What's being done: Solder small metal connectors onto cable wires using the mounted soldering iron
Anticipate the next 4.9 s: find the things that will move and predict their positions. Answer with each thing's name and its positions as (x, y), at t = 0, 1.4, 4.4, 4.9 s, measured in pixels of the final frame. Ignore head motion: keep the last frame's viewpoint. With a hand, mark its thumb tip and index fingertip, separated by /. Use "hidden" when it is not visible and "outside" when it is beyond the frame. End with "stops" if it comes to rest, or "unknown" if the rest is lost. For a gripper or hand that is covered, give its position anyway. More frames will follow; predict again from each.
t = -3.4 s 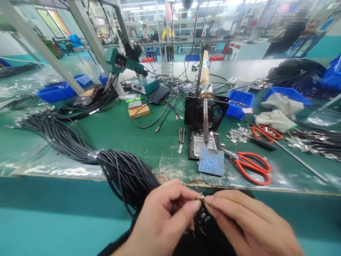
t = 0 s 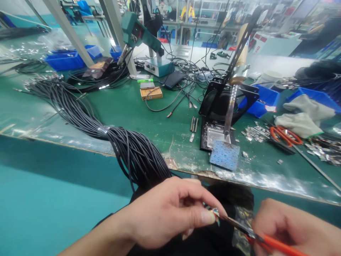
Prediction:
left hand: (220, 218)/(232, 220) (224, 224)/(234, 227) (215, 214)/(220, 207) (220, 218)/(214, 206)

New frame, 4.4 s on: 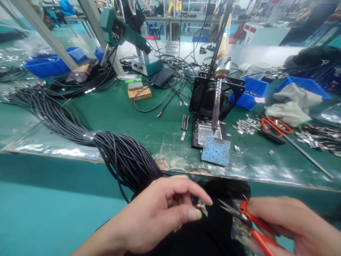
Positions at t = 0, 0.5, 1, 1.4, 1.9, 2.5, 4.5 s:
red-handled pliers: hidden hidden (240, 238) (235, 236) (226, 226) (227, 216) hidden
black cable with metal connector: (202, 208) (203, 210) (204, 216) (204, 216) (205, 214) (203, 208) (193, 197)
left hand: (205, 215)/(210, 207) (209, 219)/(204, 207) (206, 219)/(201, 212) (206, 216)/(201, 212) (208, 211)/(200, 209) (203, 204)/(196, 203) (191, 195)/(197, 200)

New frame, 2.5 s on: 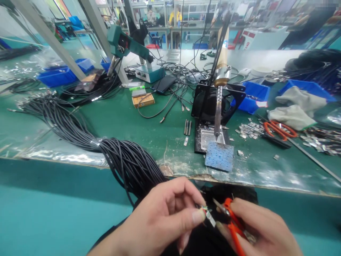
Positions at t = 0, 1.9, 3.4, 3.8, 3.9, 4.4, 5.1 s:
red-handled pliers: (233, 223) hidden hidden hidden hidden (264, 163) (264, 163)
black cable with metal connector: (208, 215) (199, 204) (201, 205) (201, 205) (203, 210) (201, 196) (201, 197)
left hand: (209, 211)/(202, 209) (196, 201)/(202, 206) (199, 205)/(204, 209) (199, 205)/(205, 206) (202, 207)/(204, 201) (205, 202)/(206, 190) (204, 203)/(204, 195)

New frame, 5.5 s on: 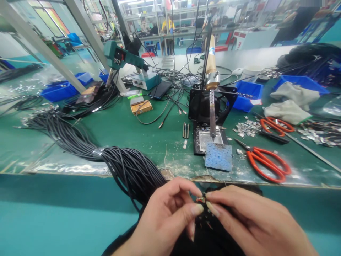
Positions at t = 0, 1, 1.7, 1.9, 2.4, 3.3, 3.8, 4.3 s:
black cable with metal connector: (202, 200) (203, 201) (208, 208) (205, 202) (207, 200) (212, 206) (213, 204) (212, 201)
left hand: (204, 204)/(203, 199) (205, 203)/(202, 199) (206, 211)/(204, 208) (203, 206)/(200, 200) (212, 209)/(205, 200) (211, 203)/(205, 214) (213, 204)/(212, 214) (212, 198)/(210, 210)
right hand: (215, 208)/(206, 202) (215, 209)/(204, 203) (224, 204)/(226, 220) (227, 194)/(229, 205) (212, 196)/(212, 213) (218, 208)/(219, 221) (218, 207)/(218, 218) (216, 202)/(216, 215)

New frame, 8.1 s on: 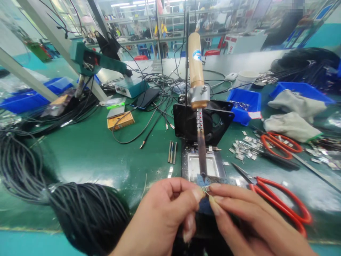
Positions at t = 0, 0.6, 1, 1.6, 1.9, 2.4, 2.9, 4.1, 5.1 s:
black cable with metal connector: (206, 190) (206, 187) (207, 185) stops
left hand: (204, 188)/(203, 204) (204, 183)/(202, 200) (205, 184)/(201, 200) (205, 181)/(202, 196) (205, 180)/(201, 196) (207, 181)/(203, 196) (206, 180)/(203, 195) stops
right hand: (220, 206)/(215, 208) (220, 208)/(213, 203) (220, 204)/(211, 202) (216, 203)/(213, 200) (217, 201)/(213, 197) (218, 199)/(214, 199) (217, 197)/(213, 197) (220, 198)/(217, 198) (218, 200)/(215, 200)

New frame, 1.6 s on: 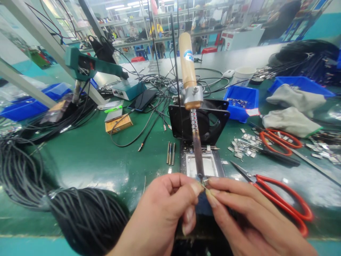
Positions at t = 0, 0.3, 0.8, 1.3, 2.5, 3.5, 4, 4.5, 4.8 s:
black cable with metal connector: (204, 184) (204, 183) (204, 182) (204, 183) (204, 184) (204, 184) (204, 196) (202, 240) (192, 238)
blue sponge: (204, 201) (204, 201) (204, 201) (204, 201) (204, 201) (204, 201) (204, 201) (211, 195) (211, 196)
left hand: (203, 183)/(200, 198) (203, 182)/(199, 198) (204, 182)/(200, 198) (203, 182)/(201, 197) (203, 182)/(202, 198) (204, 181)/(203, 196) (202, 193)/(200, 209) (200, 238)/(197, 229) (186, 237)/(183, 228)
right hand: (215, 204)/(211, 201) (215, 202)/(211, 199) (217, 200)/(212, 201) (215, 198)/(211, 199) (218, 199)/(214, 200) (216, 202)/(212, 202) (229, 217)/(224, 218) (231, 191)/(237, 201) (224, 191)/(230, 203)

